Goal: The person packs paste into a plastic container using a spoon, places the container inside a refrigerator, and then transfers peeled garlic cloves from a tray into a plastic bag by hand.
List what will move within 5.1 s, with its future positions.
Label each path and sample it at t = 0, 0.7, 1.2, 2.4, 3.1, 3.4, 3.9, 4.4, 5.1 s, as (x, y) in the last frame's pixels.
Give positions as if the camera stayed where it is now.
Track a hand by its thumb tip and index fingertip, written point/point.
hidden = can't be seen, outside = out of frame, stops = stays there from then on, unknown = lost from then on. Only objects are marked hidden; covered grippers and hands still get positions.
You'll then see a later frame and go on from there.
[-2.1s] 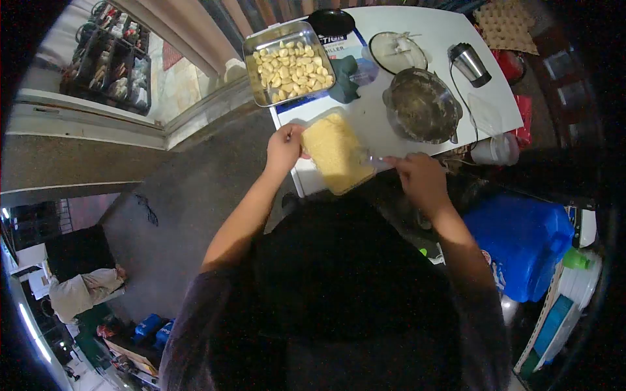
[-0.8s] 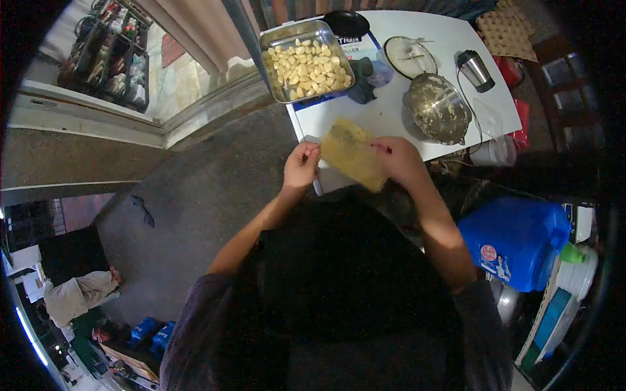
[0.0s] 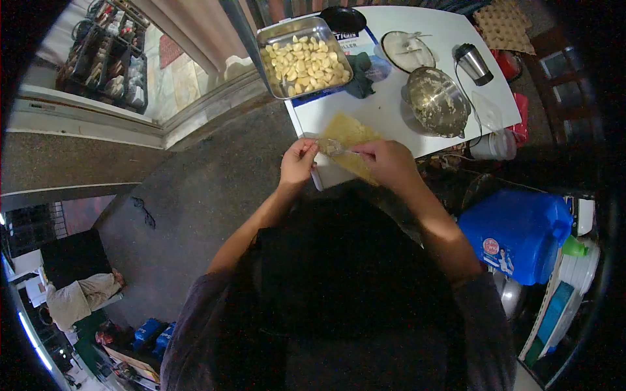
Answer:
rectangular plastic container of yellow paste: (350, 147) (352, 148) (356, 150) (356, 149) (355, 149) (357, 152) (363, 154) (357, 141) (352, 144)
metal spoon: (343, 150) (355, 142) (379, 138) (361, 159) (352, 159) (440, 106) (445, 111) stops
clear plastic lid: (487, 110) (487, 110) (487, 110) (487, 110) (487, 110) (487, 110) (488, 110) (489, 110) (410, 127)
left hand: (316, 145)/(318, 145) (317, 146)/(317, 146) (317, 147)/(316, 146) (316, 147)/(314, 148) (319, 156)/(314, 161) (321, 167)/(307, 145) (351, 168)/(372, 117) (355, 172)/(349, 114) (350, 164)/(341, 120)
right hand: (363, 156)/(356, 150) (373, 152)/(365, 146) (398, 150)/(392, 144) (382, 174)/(375, 166) (375, 171)/(366, 162) (460, 126)/(456, 118) (485, 102)/(483, 98) (487, 128)/(489, 123) (458, 143)/(447, 136)

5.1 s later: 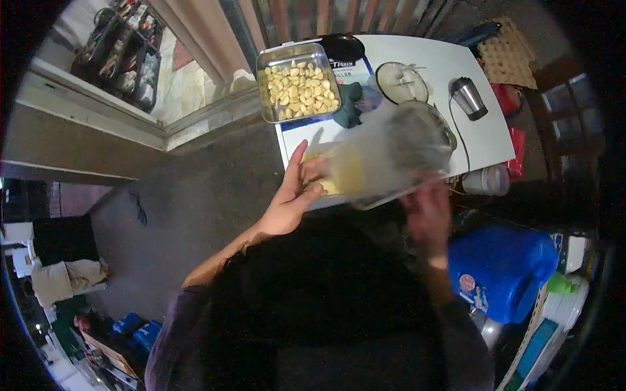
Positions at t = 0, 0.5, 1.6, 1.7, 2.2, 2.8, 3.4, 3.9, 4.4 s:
rectangular plastic container of yellow paste: (335, 172) (335, 172) (325, 173) (330, 172) (308, 207) (169, 314) (115, 325) (98, 339) (77, 321)
clear plastic lid: (381, 161) (330, 172) (324, 169) (328, 169) (303, 208) (158, 325) (108, 331) (92, 343) (73, 325)
left hand: (317, 193)/(313, 151) (295, 168)/(300, 147) (301, 163)/(293, 143) (297, 171)/(283, 161) (278, 223)/(275, 227) (143, 332)/(152, 321) (113, 344)/(116, 334) (96, 353)/(99, 348) (76, 332)/(78, 329)
right hand: (429, 180)/(419, 172) (366, 185)/(370, 174) (350, 164)/(355, 138) (356, 167)/(363, 149) (339, 204)/(339, 199) (146, 298)/(148, 292) (102, 322)/(105, 319) (90, 335)/(93, 333) (72, 319)/(74, 316)

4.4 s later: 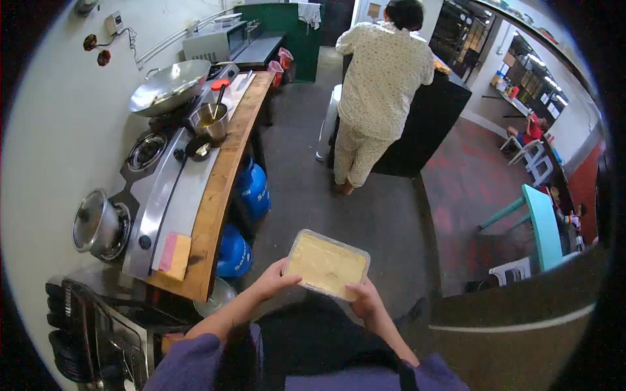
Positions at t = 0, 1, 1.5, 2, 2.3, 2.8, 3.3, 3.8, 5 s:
rectangular plastic container of yellow paste: (327, 266) (296, 85) (292, 57) (292, 45) (307, 39) (336, 33) (343, 31) (339, 21) (316, 18)
clear plastic lid: (327, 265) (296, 85) (292, 57) (291, 45) (307, 38) (336, 33) (343, 32) (339, 21) (316, 19)
left hand: (302, 276)/(305, 259) (281, 84)/(284, 89) (282, 76)/(283, 78) (265, 64)/(265, 65) (276, 56)/(278, 58) (299, 40)/(301, 42) (326, 26)/(327, 29) (333, 20)/(335, 23) (319, 18)/(317, 20)
right hand: (347, 285)/(346, 267) (311, 84)/(306, 88) (304, 54)/(300, 57) (300, 43)/(298, 45) (314, 36)/(313, 38) (343, 31)/(342, 33) (349, 29)/(348, 32) (343, 17)/(341, 19) outside

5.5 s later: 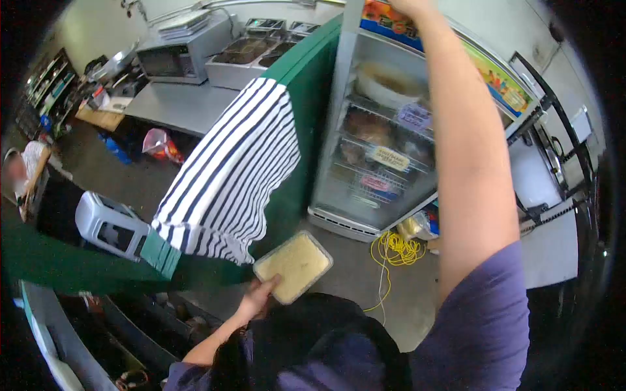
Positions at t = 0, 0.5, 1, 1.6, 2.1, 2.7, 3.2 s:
rectangular plastic container of yellow paste: (292, 267) (279, 299) (309, 282) (337, 203) (341, 196) hidden hidden
clear plastic lid: (292, 267) (279, 299) (309, 282) (337, 203) (341, 196) hidden hidden
glass refrigerator door: (401, 137) (412, 182) (477, 275) (456, 241) (447, 246) (454, 247) (468, 270)
left hand: (280, 284)/(278, 283) (269, 308)/(270, 300) (305, 288)/(304, 285) (334, 200)/(333, 204) (340, 196)/(338, 197) (335, 212)/(329, 211) (337, 307)/(337, 307)
right hand: outside/(399, 1) (450, 24)/(443, 21) (531, 353)/(552, 305) (436, 245)/(437, 239) (428, 246)/(430, 249) (432, 261)/(432, 261) (535, 317)/(530, 283)

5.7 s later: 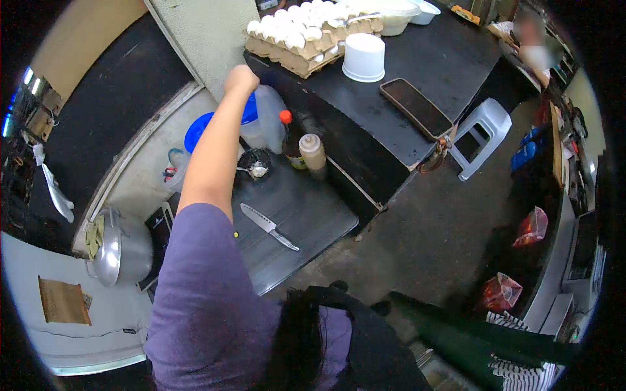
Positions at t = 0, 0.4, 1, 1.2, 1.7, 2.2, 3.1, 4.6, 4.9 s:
clear plastic bag: hidden hidden (282, 117) (402, 185) (525, 156) (544, 151) (565, 153) (539, 84) (530, 66)

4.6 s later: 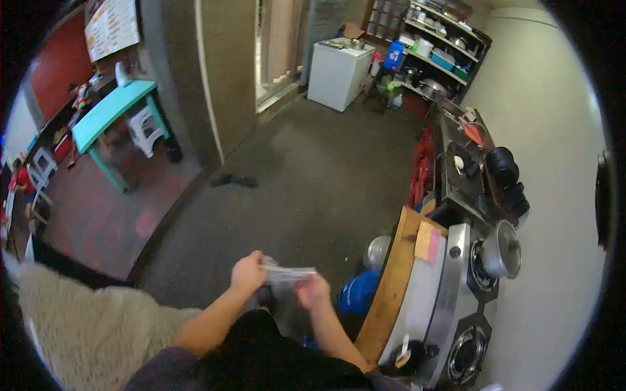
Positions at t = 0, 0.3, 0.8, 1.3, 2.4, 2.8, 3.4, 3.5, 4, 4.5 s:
clear plastic bag: (288, 275) (280, 185) (356, 118) (359, 81) (360, 51) (352, 48) stops
handful of peeled garlic cloves: hidden hidden hidden hidden hidden hidden hidden (334, 44) (335, 41) (347, 47)
left hand: (263, 265)/(261, 259) (273, 170)/(274, 169) (347, 116)/(344, 117) (353, 72)/(353, 71) (358, 53)/(356, 50) (350, 50)/(348, 47) (348, 50)/(345, 48) stops
right hand: (311, 271)/(305, 271) (293, 189)/(292, 187) (364, 118)/(360, 119) (364, 87)/(363, 87) (365, 51)/(363, 49) (344, 42)/(341, 39) (335, 46)/(332, 44) (335, 46)/(332, 44) (334, 40)/(332, 40) (348, 47)/(345, 46)

